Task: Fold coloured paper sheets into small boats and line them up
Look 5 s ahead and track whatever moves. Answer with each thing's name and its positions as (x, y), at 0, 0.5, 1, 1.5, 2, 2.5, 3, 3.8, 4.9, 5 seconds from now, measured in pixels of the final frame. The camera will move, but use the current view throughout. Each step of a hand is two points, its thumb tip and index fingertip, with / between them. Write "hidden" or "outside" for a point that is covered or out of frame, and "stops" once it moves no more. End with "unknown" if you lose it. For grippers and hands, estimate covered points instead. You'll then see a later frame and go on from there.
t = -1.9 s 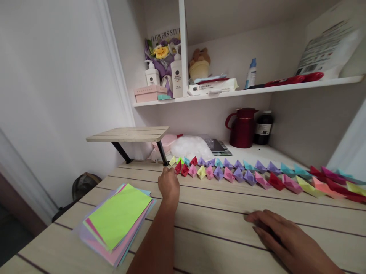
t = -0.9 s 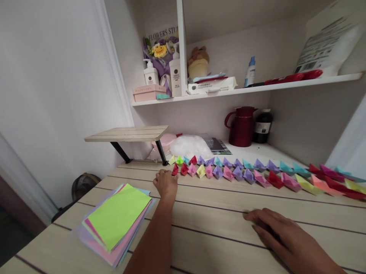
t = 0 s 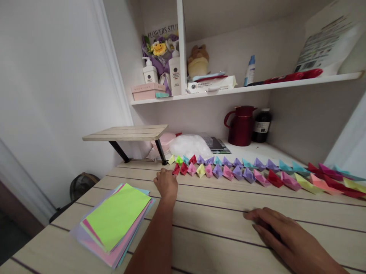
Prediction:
lime green paper sheet: (118, 213) (118, 213) (118, 213) (118, 213) (127, 207) (122, 212) (123, 212) (121, 213) (111, 183) (126, 180)
left hand: (174, 175)/(174, 173) (176, 176)/(172, 174) (173, 201)/(174, 194) (138, 213)/(149, 200) (123, 233)/(131, 210) (101, 266)/(126, 215) (101, 270)/(126, 223) (103, 262)/(125, 224) (95, 190)/(100, 186) (116, 182)/(119, 177)
right hand: (255, 227)/(246, 219) (254, 225)/(247, 219) (256, 225)/(245, 216) (266, 257)/(253, 238) (266, 254)/(252, 239) (265, 257)/(252, 236) (266, 256)/(252, 237) (265, 257)/(252, 235) (269, 260)/(253, 240) (273, 259)/(254, 232)

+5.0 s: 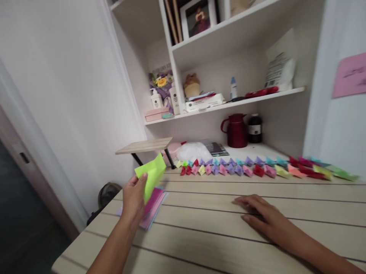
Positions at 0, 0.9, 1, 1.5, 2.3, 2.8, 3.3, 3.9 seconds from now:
lime green paper sheet: (151, 174) (270, 203) (256, 198) (250, 190) (270, 198) (269, 204) (264, 206) (258, 208)
left hand: (147, 174)/(148, 173) (240, 202)/(241, 200) (230, 197)/(230, 195) (228, 191)/(230, 190) (245, 212)/(236, 189) (249, 211)/(246, 212) (251, 212)/(249, 207) (244, 206)/(243, 209)
right hand: (245, 215)/(236, 204) (266, 191)/(264, 182) (275, 187)/(272, 179) (250, 213)/(242, 191) (251, 212)/(245, 204) (250, 212)/(242, 202) (251, 211)/(242, 203) (253, 202)/(262, 217)

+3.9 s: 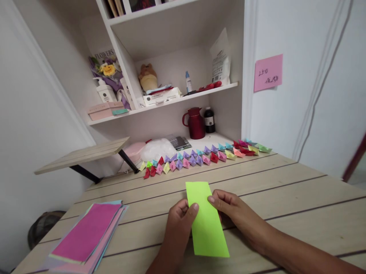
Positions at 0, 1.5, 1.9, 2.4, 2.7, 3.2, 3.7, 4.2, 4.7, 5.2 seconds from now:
lime green paper sheet: (206, 219) (202, 220) (202, 223) (195, 202) (190, 202) (195, 202) (195, 197) (187, 199) (187, 215) (195, 202)
left hand: (201, 205)/(201, 206) (198, 206)/(199, 217) (193, 202)/(199, 208) (197, 207)/(201, 195) (188, 197)/(198, 197) (195, 202)/(202, 201) (203, 207)/(205, 218) (187, 197)/(187, 195) (176, 203)/(182, 201) (178, 201)/(182, 194)
right hand: (209, 198)/(217, 211) (212, 220)/(211, 212) (213, 223)/(216, 225) (209, 210)/(212, 212) (210, 211)/(201, 201) (210, 201)/(216, 205) (209, 204)/(215, 200) (209, 207)/(202, 187) (209, 217)/(205, 178) (212, 206)/(204, 208)

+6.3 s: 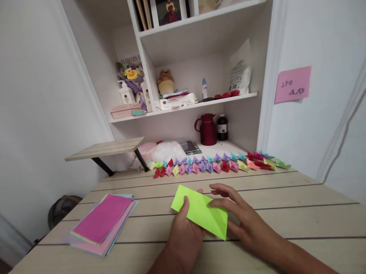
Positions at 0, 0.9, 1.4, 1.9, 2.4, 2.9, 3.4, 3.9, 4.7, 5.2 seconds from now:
lime green paper sheet: (200, 211) (207, 216) (200, 214) (200, 208) (205, 208) (199, 203) (204, 207) (227, 221) (226, 244) (216, 235)
left hand: (189, 197)/(200, 191) (196, 199)/(207, 201) (187, 197)/(202, 196) (195, 199)/(207, 198) (206, 205)/(213, 204) (209, 212)/(206, 211) (207, 216)/(207, 221) (205, 214)/(206, 209) (212, 214)/(221, 223) (202, 204)/(210, 210)
right hand: (223, 218)/(210, 209) (220, 222)/(209, 214) (220, 226)/(207, 219) (217, 214)/(218, 219) (221, 207)/(228, 209) (221, 201)/(218, 191) (217, 217)/(212, 189) (223, 213)/(221, 214) (222, 222)/(210, 218) (219, 234)/(205, 229)

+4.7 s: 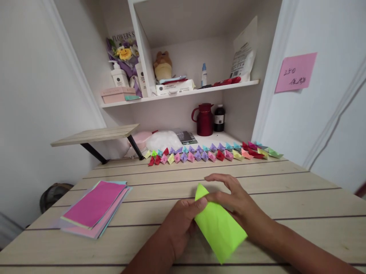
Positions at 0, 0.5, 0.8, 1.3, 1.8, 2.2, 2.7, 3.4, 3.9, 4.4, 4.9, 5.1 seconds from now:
lime green paper sheet: (218, 225) (208, 217) (203, 202) (205, 195) (208, 197) (209, 199) (205, 190) (199, 184) (191, 180) (215, 196) (217, 190) (216, 189)
left hand: (206, 198)/(213, 206) (195, 189)/(204, 195) (197, 189)/(205, 191) (203, 194)/(210, 197) (209, 198)/(218, 204) (226, 220)/(225, 220) (211, 203)/(213, 207) (200, 195)/(201, 202) (193, 188)/(193, 195) (210, 203)/(210, 212) (197, 188)/(203, 203) (189, 184)/(191, 194)
right hand: (215, 205)/(203, 202) (211, 216)/(198, 212) (210, 210)/(209, 216) (215, 190)/(218, 200) (218, 189)/(225, 198) (218, 191)/(226, 199) (215, 191)/(219, 196) (219, 183)/(219, 186) (223, 189)/(220, 164) (213, 207)/(213, 188) (215, 192)/(215, 198) (214, 192)/(215, 198)

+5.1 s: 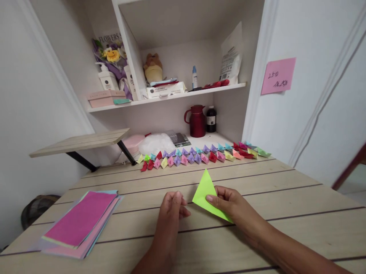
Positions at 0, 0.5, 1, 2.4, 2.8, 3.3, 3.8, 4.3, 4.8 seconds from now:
lime green paper sheet: (208, 196) (204, 200) (185, 187) (215, 213) (214, 211) (211, 213) (204, 236) (201, 236) (202, 229)
left hand: (181, 191)/(184, 202) (197, 205)/(196, 214) (182, 195)/(179, 200) (203, 209)/(202, 225) (202, 209)/(201, 225) (200, 207)/(197, 219) (196, 211)/(197, 201) (183, 217)/(187, 214) (193, 233)/(199, 236)
right hand: (206, 199)/(208, 204) (203, 203)/(206, 209) (206, 193)/(206, 200) (216, 194)/(210, 194) (214, 196)/(210, 199) (211, 219)/(214, 204) (210, 229)/(203, 220) (208, 228)/(201, 230) (205, 226)/(200, 227)

